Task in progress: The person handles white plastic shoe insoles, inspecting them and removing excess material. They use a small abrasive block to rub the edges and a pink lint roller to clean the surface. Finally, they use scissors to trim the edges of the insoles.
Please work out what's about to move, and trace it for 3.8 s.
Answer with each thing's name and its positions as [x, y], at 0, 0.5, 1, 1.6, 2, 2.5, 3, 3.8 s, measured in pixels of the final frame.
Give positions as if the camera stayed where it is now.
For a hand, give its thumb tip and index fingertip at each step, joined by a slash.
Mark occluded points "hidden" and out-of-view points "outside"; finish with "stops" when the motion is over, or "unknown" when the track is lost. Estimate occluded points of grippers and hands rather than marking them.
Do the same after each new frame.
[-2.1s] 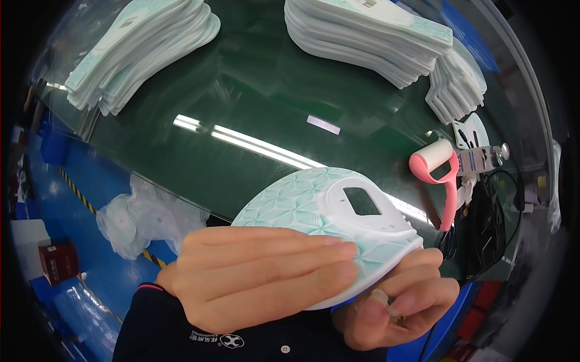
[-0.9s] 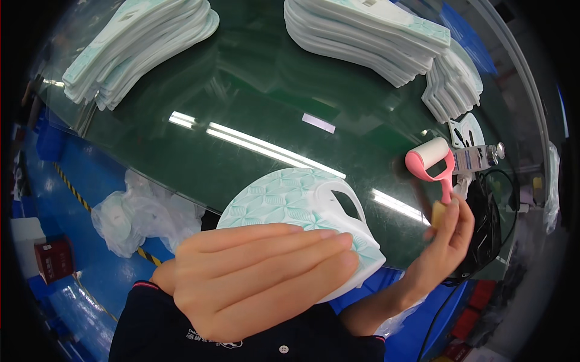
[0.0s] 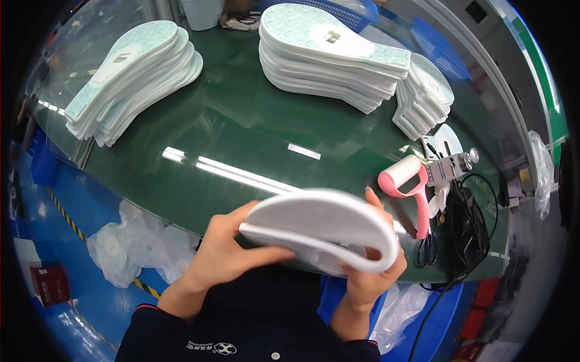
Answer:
white and mint patterned insole: [319, 231] [310, 253] [300, 241] [299, 245] [308, 252] [312, 251] [307, 241] [310, 235]
small tan abrasive block: [368, 208] [368, 208] [368, 208] [368, 208] [373, 209] [376, 209] [388, 304] [344, 293]
left hand: [286, 256]/[282, 206] [276, 248]/[260, 220] [294, 288]/[308, 247] [301, 286]/[312, 253] [282, 273]/[282, 257] [275, 281]/[287, 262] [296, 275]/[304, 266] [302, 273]/[308, 269]
right hand: [324, 254]/[345, 231] [355, 252]/[366, 240] [341, 252]/[344, 220] [322, 285]/[356, 237] [336, 274]/[377, 214] [378, 213]/[389, 208] [375, 306]/[405, 291] [332, 295]/[366, 291]

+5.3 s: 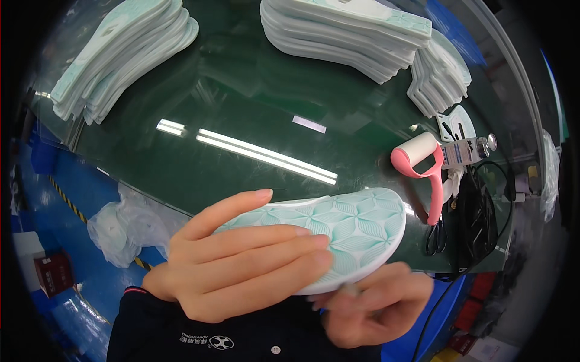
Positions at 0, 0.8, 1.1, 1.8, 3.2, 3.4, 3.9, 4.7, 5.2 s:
white and mint patterned insole: [317, 228] [330, 253] [330, 247] [321, 245] [289, 225] [294, 218] [252, 236] [264, 249] [272, 239]
small tan abrasive block: [355, 291] [404, 305] [401, 287] [407, 196] hidden hidden [389, 185] stops
pink lint roller: [422, 165] [422, 165] [422, 165] [422, 165] [407, 247] [392, 268] [432, 168] [426, 156] [426, 156]
left hand: [294, 267]/[305, 254] [288, 291]/[292, 282] [284, 281]/[292, 277] [281, 276]/[281, 272] [267, 243]/[260, 233] [269, 247]/[263, 229] [201, 267]/[183, 247] [243, 296]/[235, 278] [254, 290]/[254, 257]
right hand: [324, 303]/[361, 291] [386, 311]/[413, 295] [357, 306]/[403, 289] [419, 196]/[429, 187] [427, 259]/[438, 235] [418, 270]/[441, 247] [441, 196]/[451, 180] [296, 293]/[346, 229] [301, 271]/[313, 243]

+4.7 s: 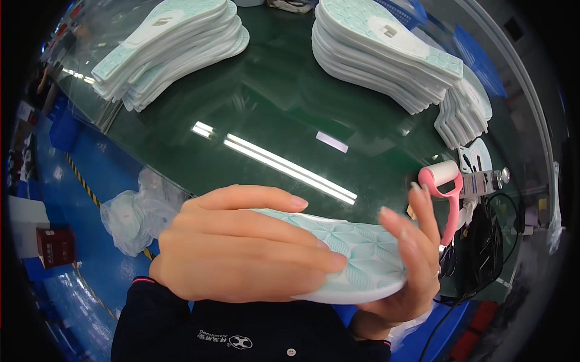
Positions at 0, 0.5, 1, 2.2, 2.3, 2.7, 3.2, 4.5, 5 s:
white and mint patterned insole: [331, 246] [332, 240] [356, 206] [357, 242] [365, 253] [366, 243] [361, 238] [353, 241] [347, 216]
left hand: [305, 287]/[309, 268] [309, 284]/[323, 252] [321, 288]/[293, 163] [338, 264]/[351, 228] [341, 273]/[360, 239] [339, 289]/[344, 283] [323, 249]/[344, 233] [319, 247]/[327, 230] [319, 222]/[326, 203]
right hand: [342, 289]/[398, 234] [348, 270]/[364, 246] [417, 250]/[423, 238] [362, 262]/[414, 237] [360, 274]/[414, 252] [371, 290]/[432, 269] [377, 257]/[440, 232] [392, 299]/[395, 235] [445, 268]/[459, 257]

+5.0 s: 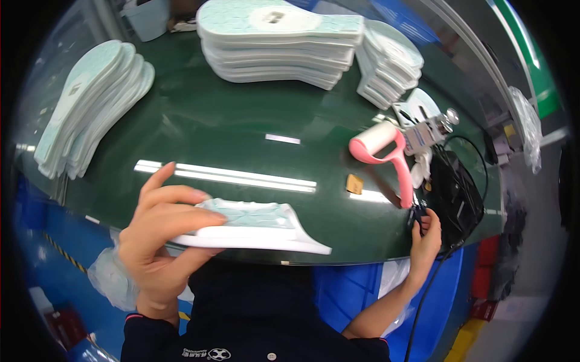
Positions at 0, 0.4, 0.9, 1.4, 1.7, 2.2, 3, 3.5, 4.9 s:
white and mint patterned insole: [249, 226] [241, 240] [237, 252] [238, 257] [241, 259] [245, 263] [251, 260] [245, 247] [245, 255]
black-handled scissors: [418, 214] [430, 227] [362, 278] [349, 282] [349, 283] [346, 288] [354, 271] [360, 275] [347, 292]
left hand: [225, 240]/[219, 222] [222, 255]/[212, 243] [214, 260]/[203, 269] [215, 266]/[205, 274] [222, 271]/[205, 275] [228, 286]/[210, 278] [237, 275]/[232, 266] [232, 293]/[227, 283] [241, 311]/[243, 302]
right hand: [419, 226]/[430, 211] [422, 233]/[440, 211] [352, 292]/[356, 272] [344, 296]/[339, 277] [343, 296]/[340, 278] [340, 301]/[336, 285] [342, 288]/[346, 254] [354, 295]/[351, 270] [343, 307]/[336, 291]

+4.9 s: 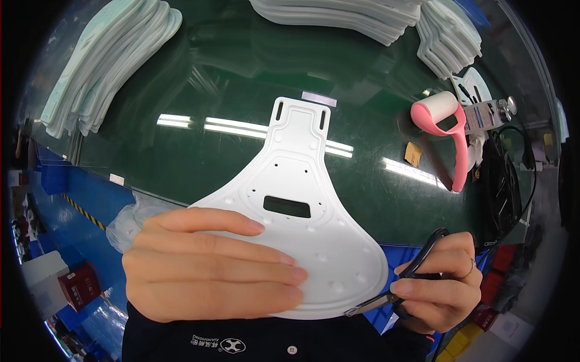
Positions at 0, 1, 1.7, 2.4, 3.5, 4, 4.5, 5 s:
white and mint patterned insole: [288, 231] [289, 232] [291, 214] [299, 223] [296, 240] [296, 238] [308, 230] [322, 227]
black-handled scissors: [403, 288] [398, 289] [452, 251] [451, 238] [407, 289] [416, 285] [463, 206] [489, 211]
left hand: [273, 306]/[278, 295] [277, 308]/[282, 300] [277, 287]/[278, 240] [278, 298]/[276, 265] [279, 310]/[289, 304] [289, 306]/[309, 270] [266, 278]/[231, 139] [251, 284]/[167, 145]
right hand: [389, 302]/[393, 286] [388, 302]/[390, 288] [433, 264]/[448, 228] [435, 253]/[451, 220] [396, 299]/[401, 290] [408, 296]/[410, 272] [462, 208]/[480, 193] [392, 258]/[427, 203]

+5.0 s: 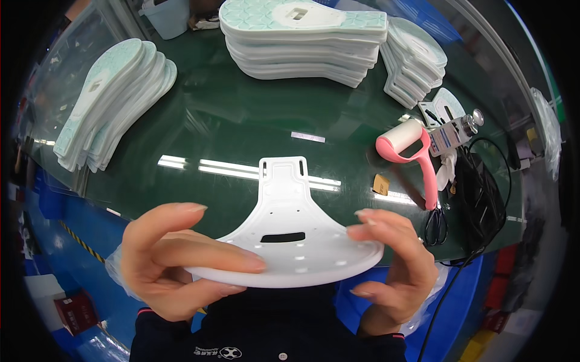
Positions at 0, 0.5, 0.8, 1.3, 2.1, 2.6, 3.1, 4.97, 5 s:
white and mint patterned insole: [285, 246] [280, 254] [284, 257] [279, 256] [277, 255] [270, 262] [276, 262] [271, 266] [271, 266]
black-handled scissors: [435, 224] [435, 224] [435, 224] [437, 224] [440, 238] [377, 290] [375, 296] [358, 309] [358, 309]
left hand: [239, 285]/[185, 196] [248, 287]/[219, 258] [257, 277]/[242, 258] [257, 278]/[239, 272] [235, 270]/[220, 277] [243, 305]/[238, 290] [244, 309]/[240, 297] [261, 310]/[266, 308] [262, 310]/[267, 308]
right hand: [352, 271]/[373, 226] [359, 293]/[390, 253] [354, 295]/[388, 256] [449, 223]/[456, 212] [433, 244]/[450, 219] [375, 308]/[377, 283] [374, 313]/[373, 291] [359, 330]/[359, 306] [359, 330]/[359, 306]

